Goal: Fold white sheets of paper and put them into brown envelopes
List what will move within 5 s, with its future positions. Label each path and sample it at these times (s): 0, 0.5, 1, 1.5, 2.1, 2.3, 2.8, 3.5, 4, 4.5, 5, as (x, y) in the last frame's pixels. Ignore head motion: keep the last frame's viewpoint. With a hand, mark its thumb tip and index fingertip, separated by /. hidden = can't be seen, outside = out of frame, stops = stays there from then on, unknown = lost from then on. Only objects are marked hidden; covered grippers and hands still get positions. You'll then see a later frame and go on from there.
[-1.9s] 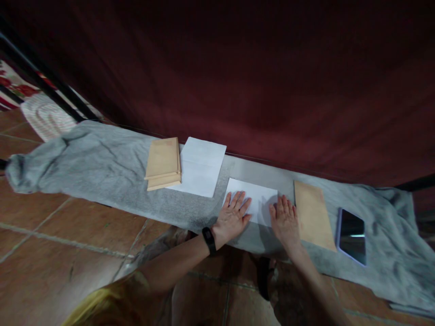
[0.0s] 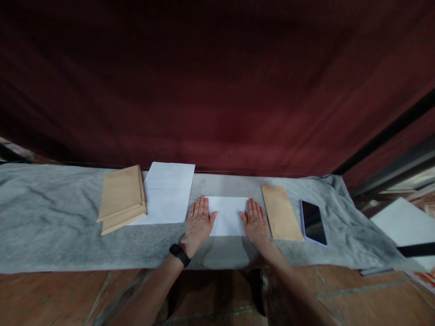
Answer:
folded white sheet of paper: (226, 216) (226, 216) (226, 216) (226, 216) (224, 215) (225, 213) (231, 207) (235, 211) (239, 207) (225, 223) (226, 223)
left hand: (214, 213)/(206, 200) (233, 237)/(234, 219) (225, 230)/(223, 213) (214, 218)/(207, 205) (208, 210)/(204, 203) (208, 210)/(206, 208) (205, 198)/(202, 196) (219, 207)/(216, 197) (224, 213)/(221, 203) (205, 216)/(204, 195) (209, 218)/(214, 204)
right hand: (242, 215)/(249, 202) (233, 223)/(235, 208) (234, 226)/(237, 209) (238, 224)/(243, 208) (237, 224)/(241, 209) (228, 233)/(231, 212) (253, 203)/(246, 194) (229, 234)/(226, 211) (259, 205)/(255, 198) (255, 226)/(254, 210) (254, 227)/(249, 218)

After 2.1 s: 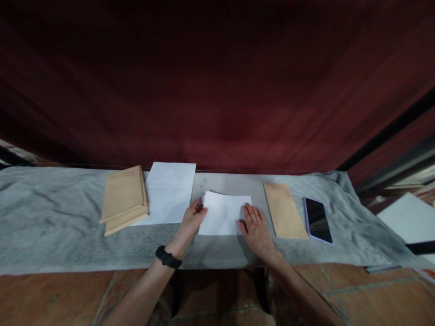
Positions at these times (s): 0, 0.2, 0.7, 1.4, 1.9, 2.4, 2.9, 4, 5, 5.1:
folded white sheet of paper: (226, 214) (227, 212) (233, 206) (237, 210) (242, 206) (227, 222) stops
left hand: (210, 210)/(205, 203) (210, 210)/(208, 207) (206, 197)/(204, 195) (221, 206)/(218, 196) (226, 212)/(223, 202) (207, 216)/(205, 194) (211, 218)/(216, 203) (238, 245)/(234, 221) (220, 220)/(215, 206) (219, 220)/(213, 205)
right hand: (240, 223)/(243, 207) (230, 232)/(233, 211) (256, 202)/(249, 192) (232, 233)/(228, 210) (262, 204)/(257, 197) (258, 224)/(256, 208) (257, 226)/(252, 217) (240, 210)/(235, 202) (230, 220)/(233, 206) (233, 220)/(236, 206)

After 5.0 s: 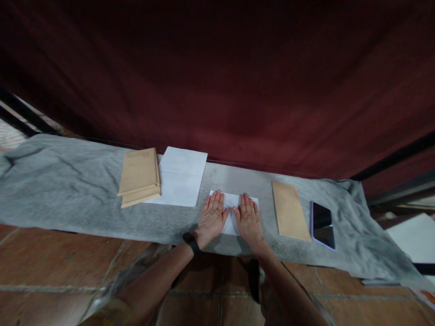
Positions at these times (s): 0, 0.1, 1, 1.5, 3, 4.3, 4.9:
left hand: (226, 210)/(223, 195) (225, 209)/(221, 195) (235, 225)/(236, 209) (237, 228)/(236, 213) (228, 211)/(231, 198) (224, 211)/(222, 196) (235, 227)/(238, 211)
right hand: (236, 211)/(240, 199) (238, 211)/(243, 199) (237, 221)/(239, 205) (243, 224)/(245, 209) (234, 213)/(238, 200) (250, 217)/(260, 202) (240, 225)/(241, 209)

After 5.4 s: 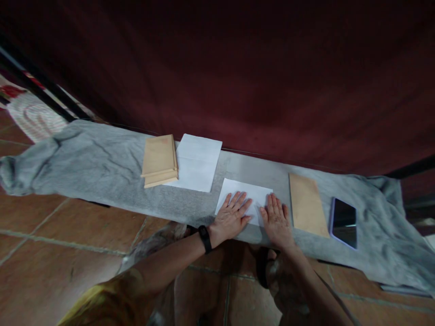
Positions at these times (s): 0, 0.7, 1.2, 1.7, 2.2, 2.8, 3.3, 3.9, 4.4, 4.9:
left hand: (250, 219)/(252, 202) (251, 217)/(250, 200) (246, 202)/(250, 191) (242, 196)/(242, 183) (239, 195)/(233, 181) (245, 204)/(245, 188) (249, 214)/(252, 199) (251, 215)/(252, 200) (246, 204)/(245, 189) (240, 197)/(236, 184)
right hand: (262, 211)/(269, 197) (264, 207)/(274, 192) (249, 203)/(251, 191) (252, 200)/(257, 188) (261, 202)/(270, 190) (260, 204)/(270, 189) (254, 209)/(256, 195) (254, 208)/(258, 195) (254, 208)/(260, 193) (259, 207)/(267, 193)

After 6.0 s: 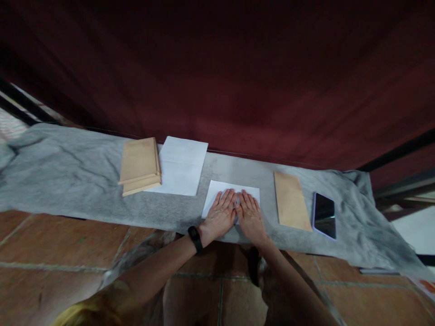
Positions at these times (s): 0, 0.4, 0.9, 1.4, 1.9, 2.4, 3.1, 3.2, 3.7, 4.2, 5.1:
left hand: (234, 211)/(237, 196) (236, 211)/(238, 196) (236, 210)/(238, 196) (230, 201)/(226, 186) (225, 198)/(218, 183) (233, 201)/(231, 187) (228, 198)/(228, 186) (227, 198)/(226, 186) (226, 197)/(222, 184) (227, 198)/(222, 184) (233, 200)/(228, 186)
right hand: (239, 208)/(239, 195) (239, 205)/(241, 192) (240, 205)/(242, 192) (244, 205)/(250, 192) (249, 206)/(256, 193) (244, 201)/(248, 188) (236, 204)/(238, 191) (236, 204)/(238, 191) (240, 204)/(244, 191) (251, 200)/(258, 186) (238, 203)/(241, 190)

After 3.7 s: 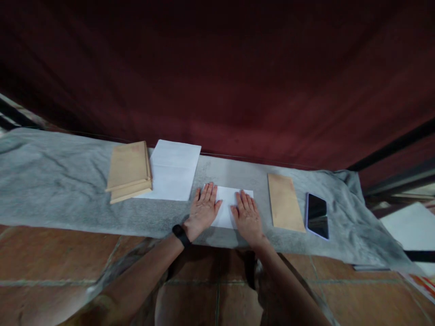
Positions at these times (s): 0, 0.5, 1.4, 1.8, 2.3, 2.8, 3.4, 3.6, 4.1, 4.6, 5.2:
left hand: (220, 201)/(216, 188) (221, 202)/(216, 188) (227, 203)/(222, 189) (222, 202)/(216, 187) (218, 200)/(210, 186) (229, 215)/(229, 198) (227, 215)/(222, 196) (227, 215)/(222, 196) (227, 215)/(222, 196) (216, 200)/(218, 189) (214, 203)/(223, 191)
right hand: (234, 208)/(238, 194) (245, 203)/(252, 189) (232, 206)/(235, 193) (240, 207)/(245, 193) (248, 207)/(254, 194) (235, 213)/(238, 197) (238, 212)/(244, 198) (240, 212)/(246, 197) (251, 206)/(254, 196) (252, 204)/(252, 201) (250, 202)/(252, 203)

